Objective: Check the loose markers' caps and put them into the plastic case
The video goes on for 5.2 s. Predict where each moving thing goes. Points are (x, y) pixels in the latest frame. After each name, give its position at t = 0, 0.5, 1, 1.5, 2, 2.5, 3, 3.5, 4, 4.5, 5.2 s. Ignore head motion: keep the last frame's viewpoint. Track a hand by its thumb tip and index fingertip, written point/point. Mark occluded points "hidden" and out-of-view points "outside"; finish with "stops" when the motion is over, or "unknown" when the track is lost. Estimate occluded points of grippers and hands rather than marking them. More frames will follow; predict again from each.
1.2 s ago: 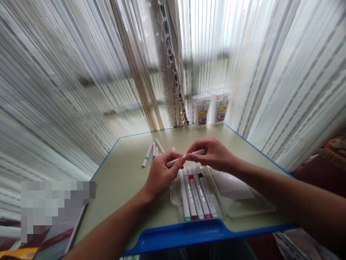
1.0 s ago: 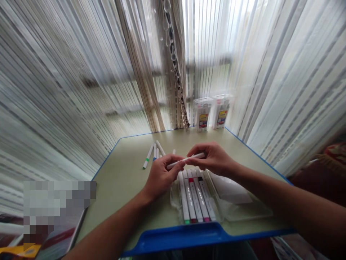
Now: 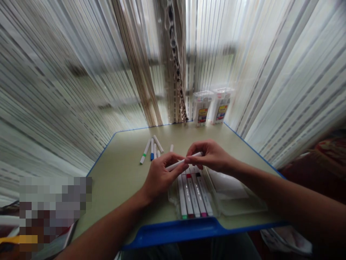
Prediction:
white marker with grey end: (184, 161) (182, 147) (185, 156) (184, 155) (178, 161) (182, 167) (182, 169) (182, 160) (179, 155) (176, 153) (183, 154)
left hand: (189, 167)/(186, 165) (170, 149)/(175, 149) (182, 161)/(180, 160) (173, 151)/(176, 157) (183, 167)/(184, 156) (186, 176)/(185, 164) (189, 177)/(187, 165) (170, 161)/(183, 163) (165, 153)/(173, 152) (163, 149)/(172, 150) (170, 154)/(176, 154)
right hand: (187, 167)/(190, 163) (196, 139)/(188, 142) (188, 157)/(188, 156) (188, 158)/(185, 155) (186, 163)/(181, 162) (187, 169)/(181, 169) (186, 166)/(182, 165) (188, 160)/(187, 158) (186, 160)/(184, 160) (185, 157)/(185, 159) (188, 158)/(187, 153)

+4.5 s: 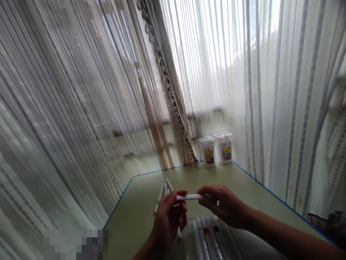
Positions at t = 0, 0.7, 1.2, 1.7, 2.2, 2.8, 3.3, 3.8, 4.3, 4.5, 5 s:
white marker with grey end: (190, 197) (196, 198) (194, 202) (197, 207) (198, 206) (194, 202) (190, 202) (238, 238) (233, 251) (229, 243) (233, 247)
left hand: (177, 193)/(186, 193) (184, 198)/(190, 198) (184, 196)/(187, 201) (191, 198)/(197, 209) (192, 202)/(195, 209) (181, 195)/(184, 196) (181, 199)/(182, 197) (180, 200)/(182, 193) (182, 199)/(184, 195) (185, 200)/(186, 196) (187, 203)/(189, 199)
right hand: (199, 201)/(199, 204) (202, 203)/(200, 197) (202, 216)/(200, 204) (204, 219)/(204, 210) (207, 215)/(206, 210) (205, 209)/(206, 208) (204, 210)/(196, 205) (247, 245)/(234, 240) (233, 254)/(234, 259) (233, 254)/outside (239, 256)/(231, 251)

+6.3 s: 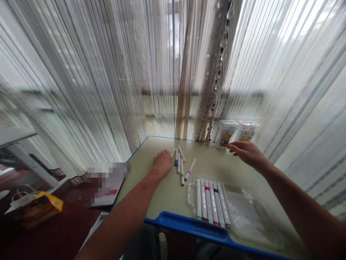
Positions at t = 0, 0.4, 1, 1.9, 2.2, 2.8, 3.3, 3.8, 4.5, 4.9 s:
white marker with green band: (172, 154) (161, 144) (208, 157) (212, 160) (216, 167) (215, 166) (214, 167) (211, 159) (211, 152) (211, 152)
left hand: (173, 158)/(169, 155) (165, 147)/(162, 146) (211, 158)/(211, 157) (207, 160)/(207, 159) (213, 167)/(212, 166) (214, 166)/(210, 167) (214, 166)/(212, 167) (209, 159)/(212, 160) (197, 149)/(199, 148) (198, 150)/(199, 149)
right hand: (229, 146)/(227, 150) (228, 155)/(225, 159) (228, 153)/(221, 156) (218, 162)/(218, 160) (214, 167)/(219, 167) (215, 167)/(219, 166) (215, 170)/(218, 168) (221, 159)/(220, 160) (229, 151)/(223, 152) (231, 151)/(224, 151)

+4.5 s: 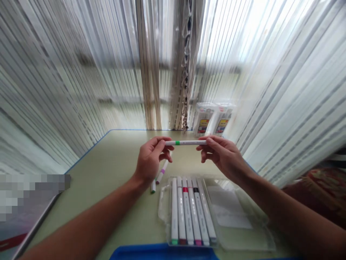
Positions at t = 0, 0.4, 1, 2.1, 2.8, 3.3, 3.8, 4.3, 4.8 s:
white marker with green band: (186, 143) (187, 142) (185, 143) (186, 142) (186, 142) (187, 144) (187, 148) (186, 154) (184, 153)
left hand: (166, 142)/(171, 140) (168, 143)/(171, 140) (167, 144)/(171, 141) (167, 143)/(169, 139) (166, 144)/(169, 140) (170, 144)/(172, 145) (180, 152)/(177, 152) (184, 156)/(183, 155) (181, 152)/(182, 154)
right hand: (207, 139)/(200, 140) (209, 139)/(201, 139) (205, 140)/(198, 141) (207, 145)/(201, 140) (207, 144)/(201, 142) (206, 142)/(200, 144) (205, 143)/(199, 145) (195, 156)/(195, 154) (203, 147)/(196, 147)

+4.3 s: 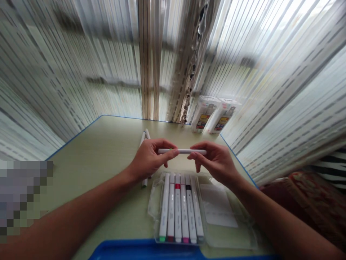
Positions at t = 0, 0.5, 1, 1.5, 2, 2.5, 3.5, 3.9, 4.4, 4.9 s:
white marker with green band: (182, 152) (181, 150) (181, 146) (183, 144) (183, 144) (184, 143) (183, 143) (185, 151) (182, 159) (184, 144)
left hand: (180, 153)/(179, 152) (178, 149)/(179, 150) (180, 151)/(177, 146) (178, 148)/(178, 142) (172, 140)/(177, 140) (176, 143)/(177, 142) (176, 144)/(177, 141) (181, 154)/(182, 150) (187, 160)/(189, 158) (172, 139)/(177, 142)
right hand: (193, 155)/(191, 152) (202, 146)/(194, 145) (196, 151)/(194, 144) (198, 149)/(196, 143) (200, 146)/(196, 141) (199, 148)/(197, 141) (200, 147)/(196, 142) (194, 154)/(193, 150) (190, 159)/(189, 159) (204, 143)/(197, 141)

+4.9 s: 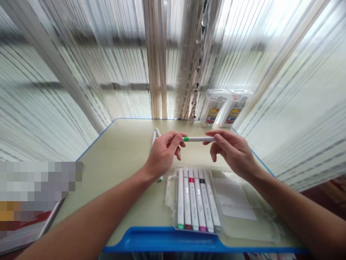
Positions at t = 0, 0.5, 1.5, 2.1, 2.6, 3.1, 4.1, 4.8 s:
white marker with green band: (195, 139) (194, 141) (196, 143) (199, 136) (196, 144) (202, 157) (192, 142) (195, 149)
left hand: (183, 135)/(188, 138) (190, 142)/(188, 141) (193, 146)/(191, 144) (184, 134)/(185, 136) (193, 146)/(191, 138) (206, 165)/(207, 154) (178, 136)/(179, 136) (185, 143)/(184, 144)
right hand: (215, 137)/(207, 135) (212, 138)/(207, 138) (210, 141)/(205, 139) (221, 130)/(211, 136) (201, 153)/(199, 148) (199, 158)/(196, 154) (203, 152)/(200, 144) (208, 161)/(204, 150)

